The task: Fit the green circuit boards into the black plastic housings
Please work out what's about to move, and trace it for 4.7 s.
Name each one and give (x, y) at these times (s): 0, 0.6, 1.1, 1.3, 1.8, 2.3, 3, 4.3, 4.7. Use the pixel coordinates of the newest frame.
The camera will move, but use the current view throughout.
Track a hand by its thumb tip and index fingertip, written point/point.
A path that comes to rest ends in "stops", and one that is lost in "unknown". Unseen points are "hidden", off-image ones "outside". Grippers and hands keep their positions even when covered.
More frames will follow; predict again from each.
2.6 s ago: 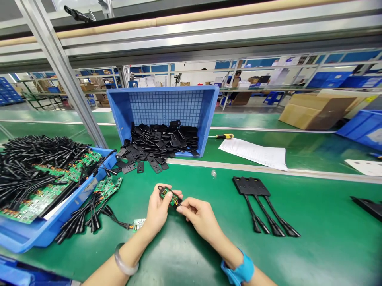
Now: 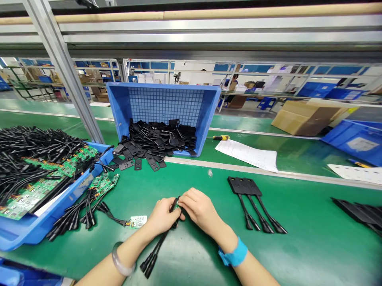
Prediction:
green circuit board with black cables: (175, 207) (172, 196) (171, 193) (171, 193) (170, 191) (176, 196) (179, 202) (229, 186) (229, 186)
black plastic housing shell: (174, 206) (172, 195) (171, 192) (171, 192) (170, 190) (175, 196) (179, 200) (228, 183) (228, 183)
flat black plastic cover: hidden hidden (161, 159) (168, 166) (171, 172) (184, 197) (180, 199) (228, 183) (228, 183)
flat black plastic cover: hidden hidden hidden (162, 163) (177, 174) stops
green circuit board with black cables: (138, 222) (138, 222) (138, 222) (138, 222) (138, 222) (138, 222) (138, 222) (146, 200) (169, 192)
left hand: (180, 211)/(184, 212) (183, 199)/(178, 189) (180, 194)/(177, 191) (180, 194)/(177, 190) (180, 196)/(174, 189) (188, 213)/(185, 200) (191, 211)/(188, 202) (124, 212)/(132, 208) (163, 210)/(163, 195)
right hand: (180, 202)/(178, 205) (207, 168)/(205, 171) (159, 163)/(157, 162) (165, 169)/(164, 169) (175, 174)/(177, 175) (189, 184)/(187, 183) (185, 188)/(187, 186) (171, 213)/(168, 218) (175, 199)/(169, 192)

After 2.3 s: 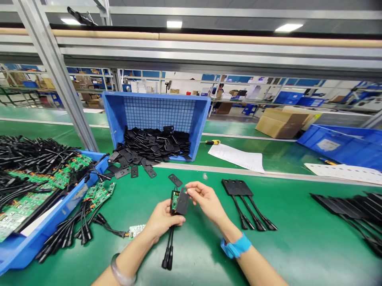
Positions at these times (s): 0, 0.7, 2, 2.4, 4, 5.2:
green circuit board with black cables: (175, 202) (178, 208) (224, 189) stops
black plastic housing shell: (174, 202) (178, 206) (222, 186) stops
flat black plastic cover: (183, 203) (179, 205) (222, 186) stops
green circuit board with black cables: (137, 231) (137, 231) (144, 208) (168, 198) hidden hidden
left hand: (188, 219)/(184, 206) (191, 216)/(187, 207) (123, 223)/(131, 217) (164, 217)/(162, 202) unknown
right hand: (188, 189)/(186, 189) (184, 193)/(185, 192) (172, 220)/(169, 226) (175, 205)/(168, 198) outside unknown

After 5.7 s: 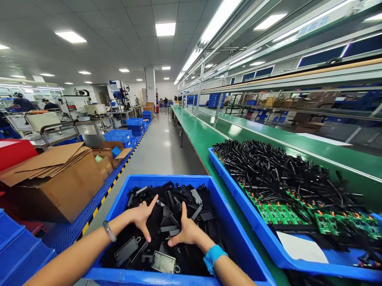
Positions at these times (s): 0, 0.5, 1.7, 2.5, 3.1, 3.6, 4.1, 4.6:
bunch of black plastic housing shells: (167, 220) (167, 218) (171, 209) (187, 219) hidden hidden hidden hidden
left hand: (148, 249)/(155, 195) (155, 233)/(157, 190) (168, 226)/(170, 194) (183, 241)/(182, 192) unknown

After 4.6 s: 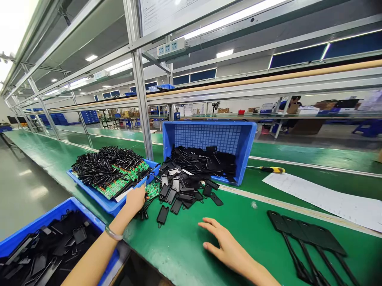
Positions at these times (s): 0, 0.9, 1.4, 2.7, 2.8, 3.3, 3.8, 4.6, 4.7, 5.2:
green circuit board with black cables: hidden (216, 210) (212, 210) (209, 211) (208, 211) (208, 212) (211, 219) (213, 222) stops
black plastic housing shell: hidden (193, 203) (210, 208) (207, 209) (206, 208) (206, 209) (211, 219) (212, 222) stops
left hand: (142, 196)/(143, 190) (190, 208)/(193, 200) (212, 211)/(212, 202) (211, 204)/(208, 205) (210, 205)/(208, 205) (210, 205)/(208, 206) (218, 216)/(216, 218) (217, 228)/(219, 232) stops
right hand: (207, 242)/(198, 224) (217, 217)/(218, 219) (221, 218)/(217, 213) (214, 220)/(220, 236) (214, 220)/(218, 236) (213, 220)/(216, 236) (218, 219)/(216, 224) (219, 220)/(216, 221) (219, 220)/(216, 222) (220, 220)/(218, 226)

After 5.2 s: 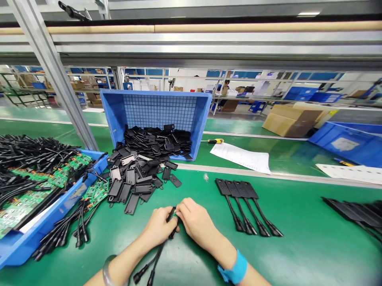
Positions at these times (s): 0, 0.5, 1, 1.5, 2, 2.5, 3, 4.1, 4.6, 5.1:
flat black plastic cover: (175, 180) (175, 180) (179, 185) (173, 208) (174, 208) (174, 211) (199, 186) (243, 191) stops
green circuit board with black cables: (173, 214) (167, 203) (165, 201) (171, 210) (172, 210) (173, 213) (201, 190) (244, 194) stops
black plastic housing shell: (171, 214) (167, 202) (165, 200) (171, 207) (173, 208) (174, 211) (199, 186) (243, 191) stops
green circuit board with black cables: hidden hidden hidden hidden hidden hidden hidden (96, 191) (142, 190) (186, 192)
left hand: (178, 218)/(179, 221) (177, 207)/(174, 200) (176, 207)/(173, 198) (184, 230)/(181, 208) (184, 228)/(181, 208) (184, 223)/(182, 215) (185, 232)/(179, 198) (91, 208)/(100, 199) (122, 216)/(128, 209) (152, 191)/(155, 191)
right hand: (179, 211)/(177, 217) (198, 171)/(200, 172) (184, 185)/(180, 182) (177, 205)/(177, 197) (180, 202)/(180, 199) (179, 197)/(178, 208) (198, 194)/(199, 181) (209, 190)/(209, 181) (171, 227)/(162, 213) (188, 201)/(183, 198)

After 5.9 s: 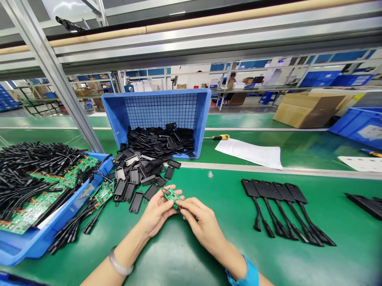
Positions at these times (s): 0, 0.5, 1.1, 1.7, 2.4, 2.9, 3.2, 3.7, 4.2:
green circuit board with black cables: (173, 197) (171, 203) (170, 201) (168, 201) (176, 207) (177, 208) (177, 208) (178, 209) (172, 201)
black plastic housing shell: (171, 198) (169, 201) (168, 199) (167, 199) (174, 207) (176, 208) (175, 208) (177, 209) (172, 200)
left hand: (175, 200)/(174, 188) (173, 196)/(172, 193) (172, 195)/(169, 193) (168, 195)/(166, 193) (184, 209)/(185, 214) (183, 211)/(185, 217) (183, 211)/(186, 216) (182, 213)/(185, 218) (179, 197)/(179, 198)
right hand: (184, 209)/(174, 203) (179, 210)/(177, 206) (176, 209)/(181, 218) (178, 204)/(183, 215) (181, 206)/(177, 204) (181, 206)/(179, 207) (181, 206)/(179, 207) (182, 205)/(181, 210) (213, 173)/(213, 176)

